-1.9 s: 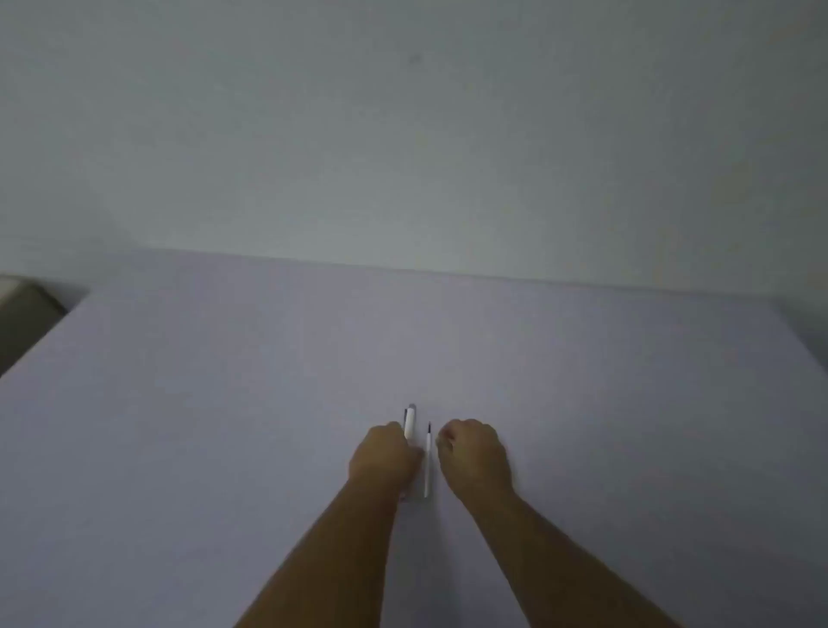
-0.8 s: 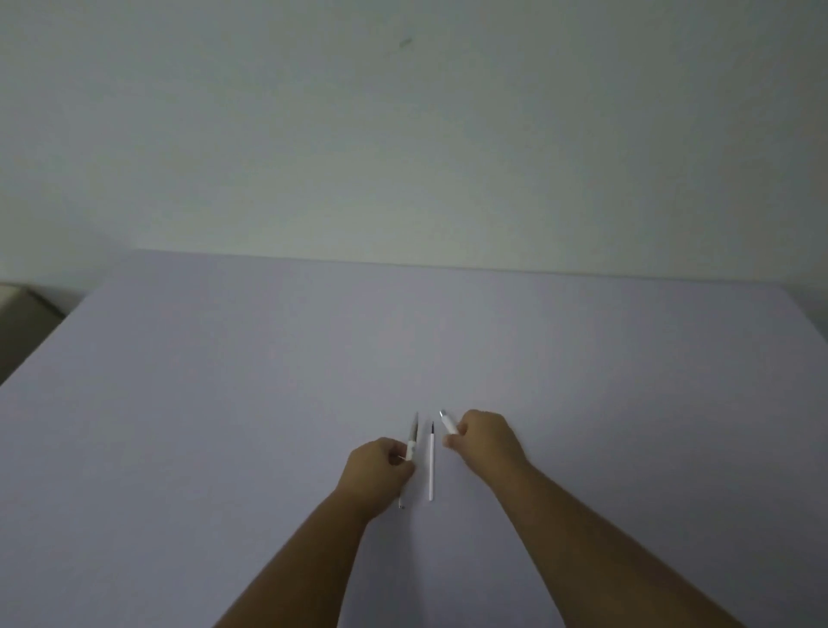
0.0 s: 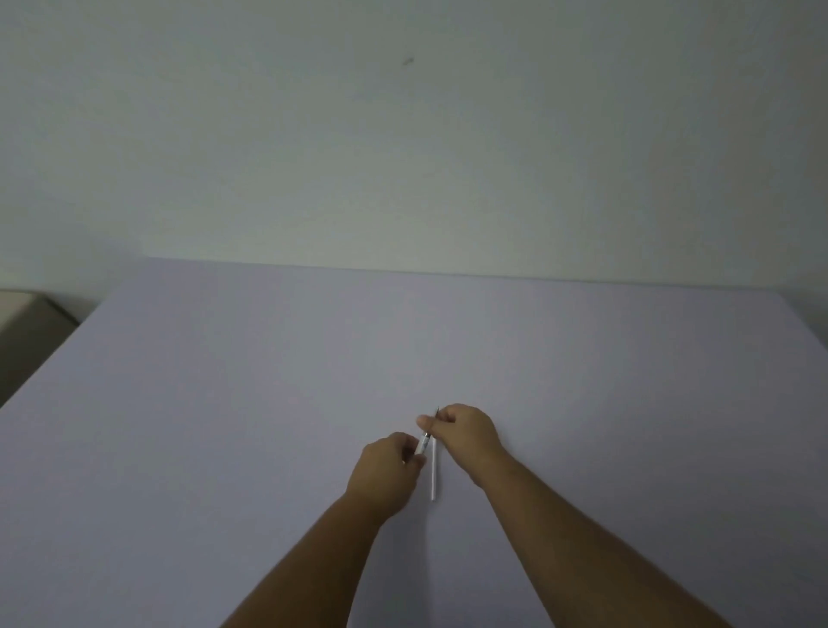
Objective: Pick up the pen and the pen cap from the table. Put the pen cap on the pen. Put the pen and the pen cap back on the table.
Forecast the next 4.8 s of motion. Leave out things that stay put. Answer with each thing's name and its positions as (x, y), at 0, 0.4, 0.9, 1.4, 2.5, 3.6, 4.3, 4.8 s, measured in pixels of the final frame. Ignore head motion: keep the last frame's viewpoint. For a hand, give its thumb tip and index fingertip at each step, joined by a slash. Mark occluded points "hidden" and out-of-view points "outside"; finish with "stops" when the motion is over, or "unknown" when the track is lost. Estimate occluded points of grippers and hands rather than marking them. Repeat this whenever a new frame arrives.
white pen barrel: (417, 458) (415, 452) (418, 445) (419, 441) (422, 435) (414, 451) (421, 469) (430, 463)
gray pen tip section: (431, 429) (435, 416) (440, 410) (442, 409) (444, 405) (474, 370) (464, 441) (469, 450)
left hand: (419, 447)/(416, 444) (414, 441)/(419, 446) (417, 434)/(419, 436) (419, 431)/(421, 434) (422, 423)/(421, 425) (414, 451)/(427, 436) (422, 463)/(434, 447) (432, 459)/(442, 442)
right hand: (418, 413)/(431, 430) (423, 410)/(425, 425) (427, 411)/(427, 415) (434, 409)/(432, 411) (438, 399)/(435, 401) (470, 370)/(467, 371) (472, 443)/(468, 433) (448, 429)/(444, 432)

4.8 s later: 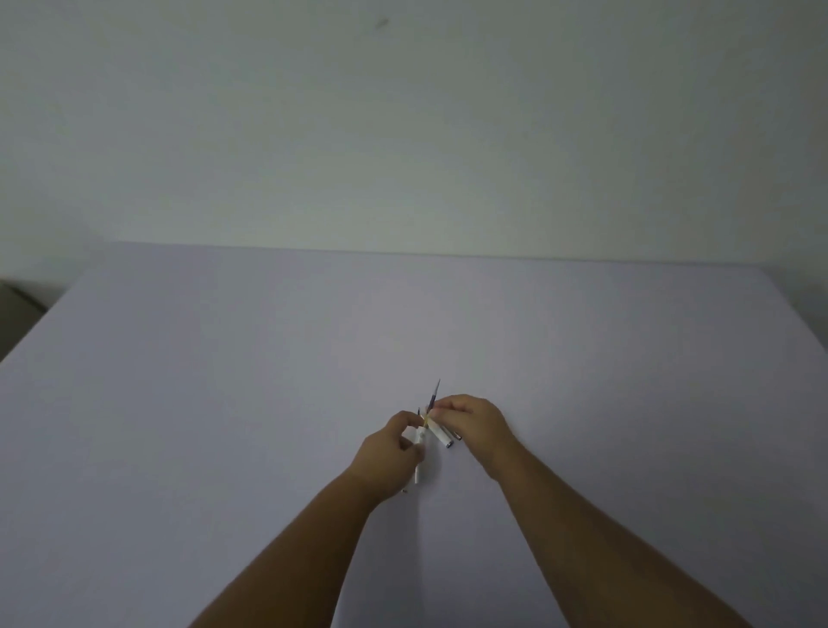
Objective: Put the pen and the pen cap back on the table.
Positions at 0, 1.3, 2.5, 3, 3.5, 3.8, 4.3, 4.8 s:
white pen barrel: (414, 448) (386, 449) (404, 447) (402, 448) (393, 451) (397, 449) (406, 446) (408, 434)
gray pen tip section: (455, 434) (455, 434) (455, 434) (455, 434) (447, 426) (437, 390) (428, 384) (422, 401)
white pen refill: (418, 451) (418, 451) (425, 411) (412, 414) (405, 422) (410, 420) (417, 414) hidden
clear pen refill with dark tip: (430, 408) (456, 413) hidden (468, 456) stops
left hand: (416, 444)/(426, 426) (387, 444)/(388, 442) (409, 442)/(410, 440) (407, 440)/(409, 425) (397, 446)/(402, 426) (402, 443)/(406, 424) (408, 437)/(415, 419) (409, 429)/(412, 421)
right hand: (432, 413)/(427, 417) (437, 424)/(447, 430) (420, 406)/(418, 414) (448, 399)/(447, 405) (458, 422)/(460, 427) (442, 389)/(437, 399) (424, 382)/(425, 387) (408, 400)/(418, 408)

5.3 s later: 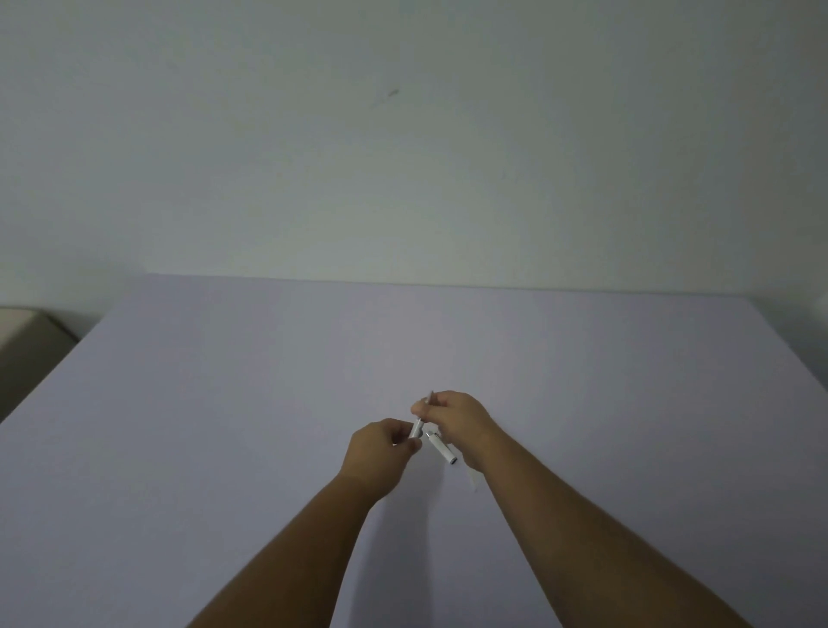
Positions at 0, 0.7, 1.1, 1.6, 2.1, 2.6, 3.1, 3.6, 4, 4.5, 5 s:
white pen barrel: (413, 439) (425, 439) (424, 435) (423, 439) (414, 440) (396, 462) (395, 465) (413, 456) (421, 461) (422, 469) (424, 474)
white pen cap: (442, 448) (442, 448) (442, 448) (442, 448) (442, 448) (434, 439) (430, 415) (427, 400) (430, 408) (428, 425) (427, 429)
gray pen tip section: (427, 405) (437, 412) (436, 410) (437, 410) (423, 417) (400, 418) (404, 422) hidden hidden hidden hidden
clear pen refill with dark tip: (470, 471) (470, 471) (470, 471) (470, 471) (470, 471) (470, 471) (470, 471) (470, 471) (470, 471) (463, 441) (451, 450)
left hand: (415, 432)/(417, 427) (426, 433)/(428, 430) (424, 431)/(426, 428) (424, 435)/(427, 435) (414, 433)/(417, 435) (400, 447)/(405, 453) (401, 449)/(406, 461) (418, 440)/(422, 449) (427, 443)/(431, 454) (424, 453)/(420, 449) (426, 457)/(423, 458)
right hand: (411, 401)/(413, 410) (422, 393)/(436, 410) (428, 392)/(428, 404) (417, 397)/(431, 418) (414, 404)/(424, 421) (436, 435)/(444, 436) (433, 408)/(429, 425) (427, 399)/(424, 401) (431, 407)/(426, 413) (467, 442)/(474, 444) (457, 452)/(458, 455)

